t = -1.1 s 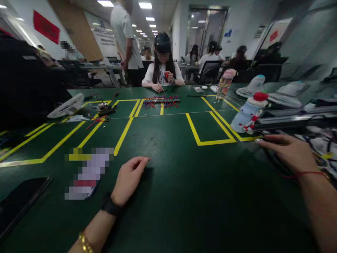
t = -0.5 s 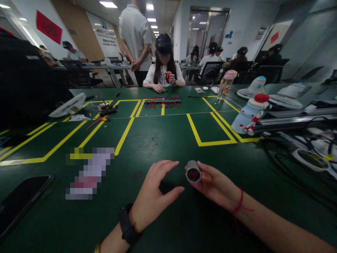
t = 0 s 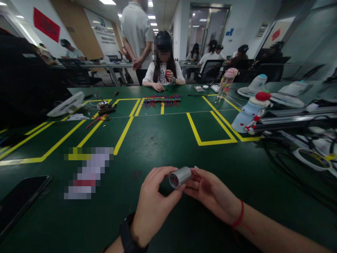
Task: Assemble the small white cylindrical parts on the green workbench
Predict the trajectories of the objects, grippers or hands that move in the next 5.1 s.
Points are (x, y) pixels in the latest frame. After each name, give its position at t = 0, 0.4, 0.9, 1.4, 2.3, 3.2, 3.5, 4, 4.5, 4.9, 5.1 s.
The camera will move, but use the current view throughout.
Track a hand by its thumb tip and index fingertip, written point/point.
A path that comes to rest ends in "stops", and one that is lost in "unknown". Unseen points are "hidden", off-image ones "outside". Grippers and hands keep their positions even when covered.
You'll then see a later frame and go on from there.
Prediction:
silver cylindrical motor housing: (180, 177) (182, 175) (183, 173) (183, 175) (249, 143) (254, 145) (254, 145) (254, 145) (237, 142) (185, 187) (186, 189)
tiny metal ring: hidden (183, 173) (179, 168) (179, 172) (178, 178) stops
left hand: (178, 184)/(179, 171) (181, 181)/(183, 172) (177, 170)/(180, 168) (183, 172)/(186, 171) (145, 155)/(145, 155) (146, 155)/(146, 157) (145, 156)/(145, 158) (146, 156)/(146, 158) (147, 157)/(147, 158) (181, 195)/(188, 176) (183, 194)/(189, 179)
right hand: (196, 168)/(186, 170) (188, 181)/(181, 174) (183, 183)/(181, 168) (183, 184)/(180, 169) (243, 142)/(252, 138) (256, 135)/(256, 132) (261, 138)/(261, 135) (259, 139)/(262, 139) (236, 142)/(243, 137) (188, 175)/(180, 181) (190, 173)/(184, 182)

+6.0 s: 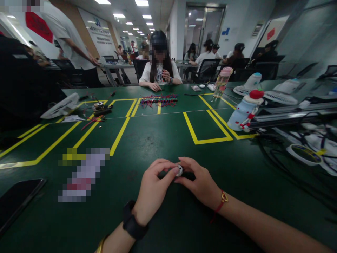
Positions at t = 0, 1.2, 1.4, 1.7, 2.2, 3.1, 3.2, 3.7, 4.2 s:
silver cylindrical motor housing: (179, 171) (249, 139) (249, 139) (249, 139) (249, 139) (249, 139) (249, 139) (247, 140) (179, 183)
left hand: (177, 168)/(179, 167) (141, 155)/(140, 156) (143, 157)/(143, 158) (144, 157)/(145, 158) (144, 158)/(144, 159) (144, 158)/(144, 159) (144, 158)/(144, 159) (143, 158)/(144, 159) (179, 190)/(183, 174)
right hand: (177, 182)/(178, 159) (205, 152)/(210, 139) (175, 183)/(173, 179) (245, 133)/(246, 133) (254, 134)/(255, 134) (254, 136)/(255, 137) (254, 136)/(256, 135) (248, 140)/(252, 134) (184, 172)/(176, 177)

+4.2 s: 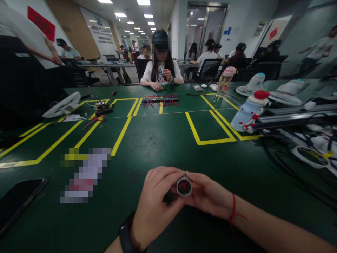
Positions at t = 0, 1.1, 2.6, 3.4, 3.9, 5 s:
silver cylindrical motor housing: (184, 186) (181, 173) (231, 140) (257, 143) stops
left hand: (182, 192)/(187, 176) (179, 174)/(184, 168) (150, 158)/(151, 157) (139, 154)/(140, 156) stops
right hand: (187, 174)/(179, 179) (183, 181)/(180, 162) (226, 144)/(233, 133) (192, 164)/(189, 163) (262, 138)/(263, 138) (259, 140)/(261, 137)

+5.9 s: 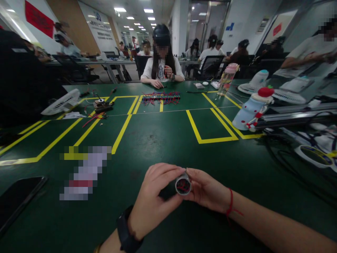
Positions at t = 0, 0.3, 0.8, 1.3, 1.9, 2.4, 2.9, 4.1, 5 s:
silver cylindrical motor housing: (183, 184) (177, 170) (180, 173) (183, 170) (246, 141) (250, 144) (250, 144) (248, 142) (183, 169)
tiny metal ring: hidden hidden (181, 169) (176, 164) (177, 174) hidden hidden hidden hidden
left hand: (180, 191)/(186, 173) (175, 178)/(174, 168) (178, 180)/(182, 166) (175, 166)/(177, 165) (144, 154)/(145, 154) (145, 154)/(145, 156) (145, 154)/(146, 156) (145, 154)/(145, 156) (178, 180)/(179, 166)
right hand: (187, 171)/(181, 175) (190, 170)/(183, 164) (186, 180)/(181, 166) (184, 179)/(180, 163) (238, 142)/(246, 139) (178, 180)/(174, 174) (257, 138)/(257, 139) (248, 143)/(252, 138) (187, 173)/(189, 162)

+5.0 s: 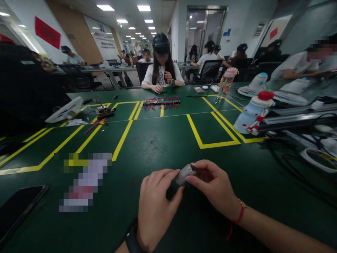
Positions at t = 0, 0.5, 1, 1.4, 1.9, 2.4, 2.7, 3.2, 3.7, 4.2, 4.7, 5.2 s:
silver cylindrical motor housing: (185, 176) (184, 175) (187, 174) (238, 144) (251, 146) (251, 146) (251, 146) (251, 146) (249, 146) (186, 196) (178, 176) (183, 191)
left hand: (179, 187)/(181, 173) (179, 179)/(184, 169) (178, 178)/(179, 176) (147, 161)/(148, 159) (145, 159)/(146, 159) (145, 160)/(146, 161) (145, 160)/(145, 161) (145, 160)/(146, 162) (145, 161)/(146, 162) (183, 201)/(188, 180) (179, 185)/(175, 174) (178, 180)/(194, 208)
right hand: (189, 180)/(191, 168) (183, 186)/(184, 168) (189, 182)/(186, 167) (232, 146)/(240, 141) (185, 184)/(181, 168) (255, 138)/(255, 138) (257, 139)/(258, 139) (255, 140)/(260, 140) (250, 145)/(255, 140) (187, 178)/(178, 187) (194, 172)/(184, 168) (190, 174)/(178, 180)

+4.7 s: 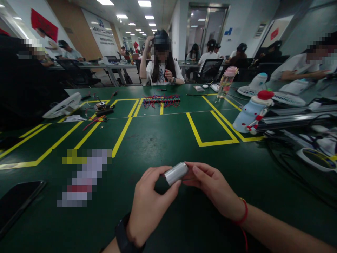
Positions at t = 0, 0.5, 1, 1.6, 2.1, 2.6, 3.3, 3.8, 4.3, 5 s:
silver cylindrical motor housing: (176, 174) (182, 188) (185, 172) (188, 171) (229, 144) (252, 146) stops
tiny metal ring: hidden hidden (185, 169) (177, 173) (179, 178) (179, 178) hidden hidden hidden hidden
left hand: (178, 182)/(174, 171) (176, 177)/(193, 204) (181, 179)/(182, 166) (176, 174)/(177, 171) (156, 162)/(157, 158) (148, 156)/(148, 158) (148, 156)/(149, 159) (148, 157)/(149, 160) (148, 157)/(149, 160) (145, 156)/(147, 159)
right hand: (193, 169)/(183, 165) (188, 171)/(177, 178) (188, 180)/(182, 168) (189, 179)/(186, 164) (223, 146)/(230, 140) (199, 168)/(199, 152) (255, 139)/(254, 139) (257, 141)/(258, 140) (254, 139)/(254, 139) (249, 145)/(256, 140)

